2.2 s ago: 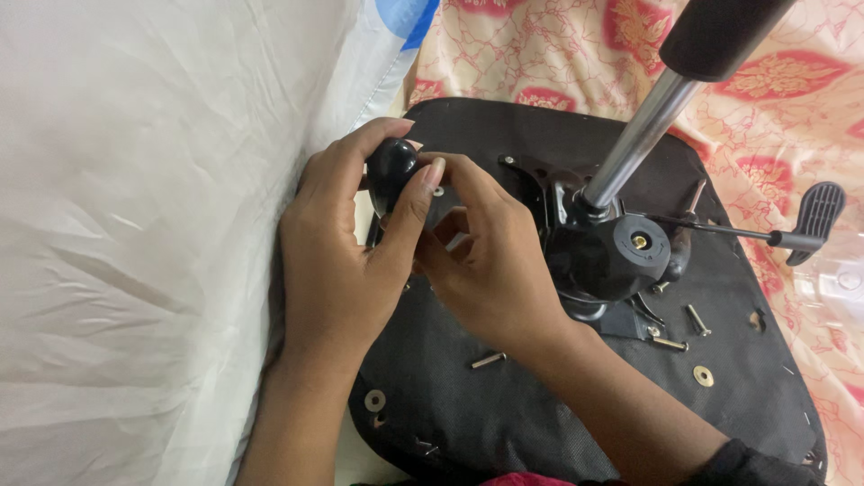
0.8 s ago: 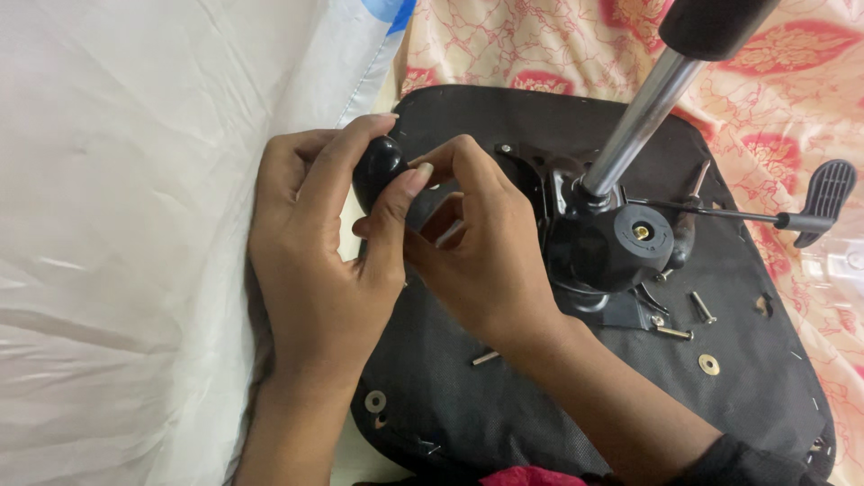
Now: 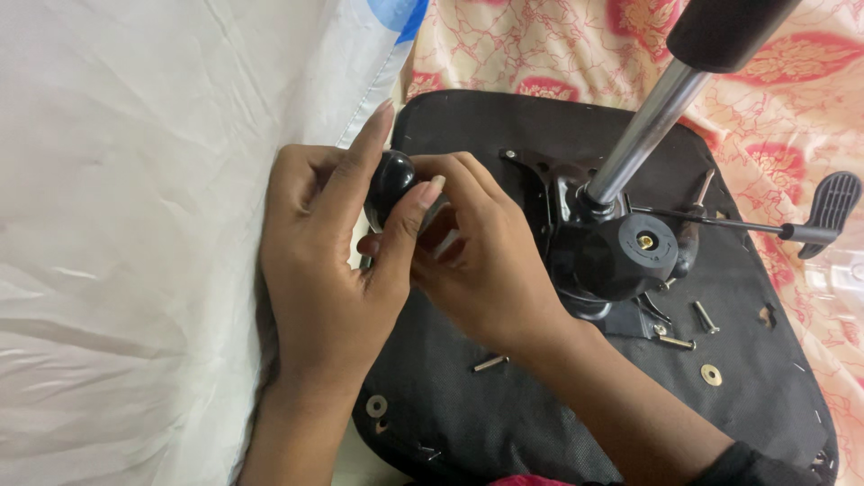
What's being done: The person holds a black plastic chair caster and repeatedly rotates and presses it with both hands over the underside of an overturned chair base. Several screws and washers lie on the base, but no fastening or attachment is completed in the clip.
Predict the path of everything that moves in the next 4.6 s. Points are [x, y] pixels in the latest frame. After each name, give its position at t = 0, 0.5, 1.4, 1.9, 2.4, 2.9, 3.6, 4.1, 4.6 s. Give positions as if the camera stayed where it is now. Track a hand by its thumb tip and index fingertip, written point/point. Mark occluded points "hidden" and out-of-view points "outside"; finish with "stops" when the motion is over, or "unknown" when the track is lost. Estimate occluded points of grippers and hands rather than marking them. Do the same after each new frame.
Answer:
glossy black plastic-handled screwdriver: [390, 185] [388, 203] [379, 195] [387, 187] [390, 195] [386, 195] [370, 186] [368, 201] [362, 194]
left hand: [434, 186]/[391, 113] [451, 209]/[383, 135] [429, 193]/[394, 155] [410, 183]/[386, 130] [427, 197]/[405, 167] [430, 193]/[399, 160] [383, 176]/[385, 113] [423, 206]/[386, 151] [386, 195]/[366, 137]
right hand: [395, 250]/[406, 166] [375, 248]/[399, 181] [395, 242]/[410, 180] [392, 240]/[403, 164] [392, 244]/[408, 174] [388, 243]/[416, 188] [388, 239]/[385, 160] [382, 250]/[406, 184] [384, 243]/[376, 176]

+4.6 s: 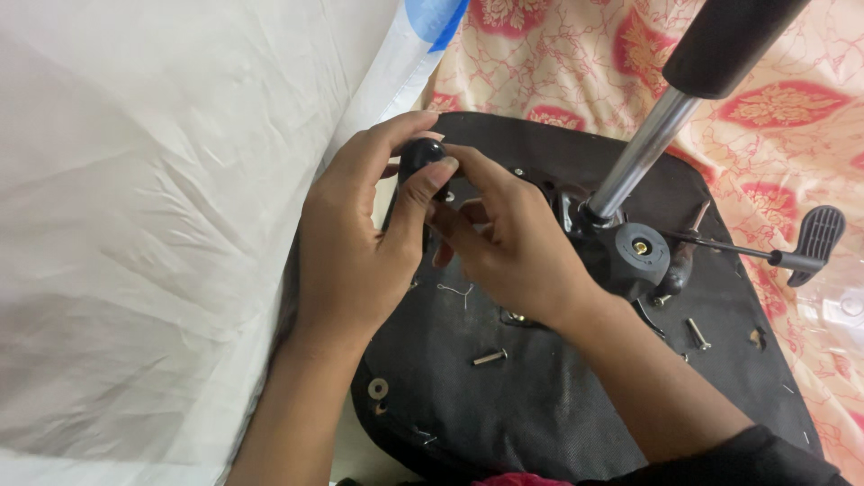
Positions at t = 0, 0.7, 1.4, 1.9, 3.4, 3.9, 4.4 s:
glossy black plastic-handled screwdriver: [420, 166] [423, 180] [424, 176] [425, 173] [443, 172] [438, 173] [425, 180]
left hand: [449, 159]/[432, 115] [464, 175]/[447, 137] [463, 171]/[450, 130] [466, 171]/[442, 148] [481, 186]/[446, 141] [471, 171]/[455, 127] [482, 192]/[434, 143]
right hand: [430, 215]/[426, 157] [426, 218]/[438, 175] [424, 230]/[425, 172] [425, 219]/[433, 175] [453, 210]/[430, 142] [430, 205]/[428, 172] [418, 221]/[441, 175]

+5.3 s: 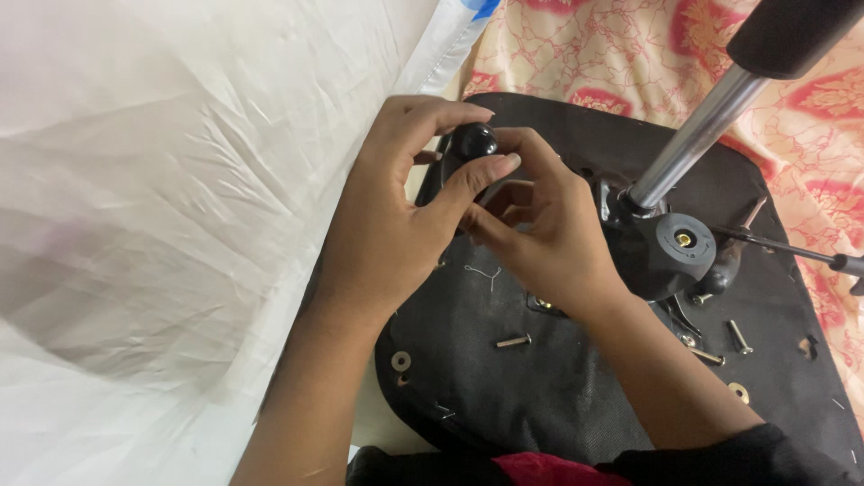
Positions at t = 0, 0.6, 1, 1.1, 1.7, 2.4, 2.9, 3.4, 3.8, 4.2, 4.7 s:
glossy black plastic-handled screwdriver: [467, 154] [461, 157] [454, 150] [456, 147] [456, 147] [460, 153] [473, 151] [482, 145] [472, 146] [461, 151] [442, 142]
left hand: [508, 168]/[484, 123] [517, 176]/[488, 129] [486, 143]/[477, 90] [480, 139]/[478, 94] [473, 137]/[481, 88] [514, 170]/[478, 80] [497, 153]/[491, 106] [519, 171]/[487, 111] [496, 148]/[474, 99] [504, 160]/[477, 118] [461, 137]/[460, 89]
right hand: [457, 211]/[477, 148] [473, 206]/[483, 171] [465, 194]/[482, 143] [468, 191]/[484, 148] [460, 196]/[466, 142] [457, 202]/[484, 146] [464, 194]/[482, 145] [476, 183]/[494, 146] [459, 196]/[473, 139] [464, 200]/[484, 155] [456, 194]/[458, 142]

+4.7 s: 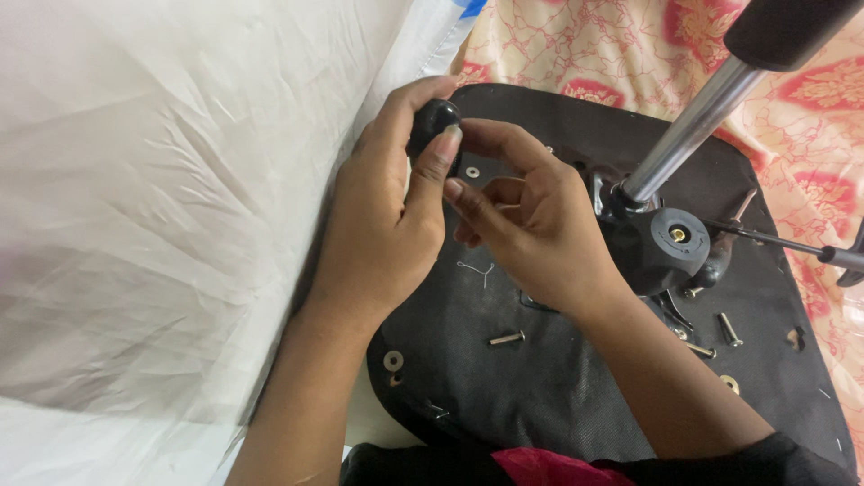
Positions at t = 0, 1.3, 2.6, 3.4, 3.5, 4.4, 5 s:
glossy black plastic-handled screwdriver: [432, 136] [459, 138] [461, 145] [470, 147] [467, 148] [467, 155] [461, 148]
left hand: [452, 131]/[451, 80] [510, 177]/[445, 76] [490, 150]/[468, 108] [523, 165]/[481, 107] [532, 165]/[484, 109] [527, 164]/[507, 107] [533, 157]/[495, 103]
right hand: [448, 191]/[449, 135] [463, 178]/[451, 145] [464, 193]/[452, 150] [468, 194]/[459, 150] [466, 200]/[461, 150] [459, 208]/[466, 153] [472, 195]/[465, 139]

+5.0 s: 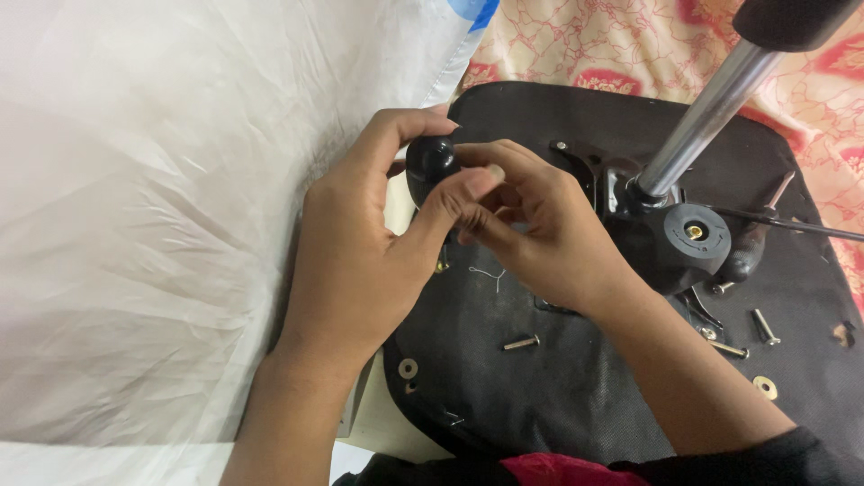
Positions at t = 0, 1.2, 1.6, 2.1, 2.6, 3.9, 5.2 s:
left hand: [491, 177]/[455, 127] [465, 168]/[446, 123] [474, 175]/[430, 112] [453, 170]/[450, 124] [480, 184]/[453, 123] [486, 191]/[457, 118] [478, 183]/[463, 131]

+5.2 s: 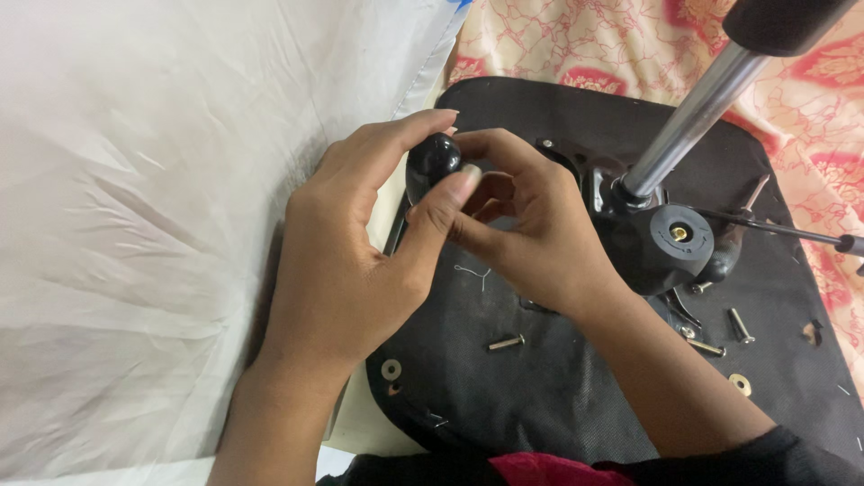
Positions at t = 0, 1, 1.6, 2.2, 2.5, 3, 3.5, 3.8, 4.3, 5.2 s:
left hand: [467, 181]/[452, 124] [482, 200]/[455, 131] [460, 173]/[448, 120] [443, 177]/[457, 115] [491, 208]/[451, 133] [452, 167]/[445, 100] [473, 184]/[442, 112] [444, 161]/[433, 75] [431, 160]/[432, 97] [439, 162]/[434, 117]

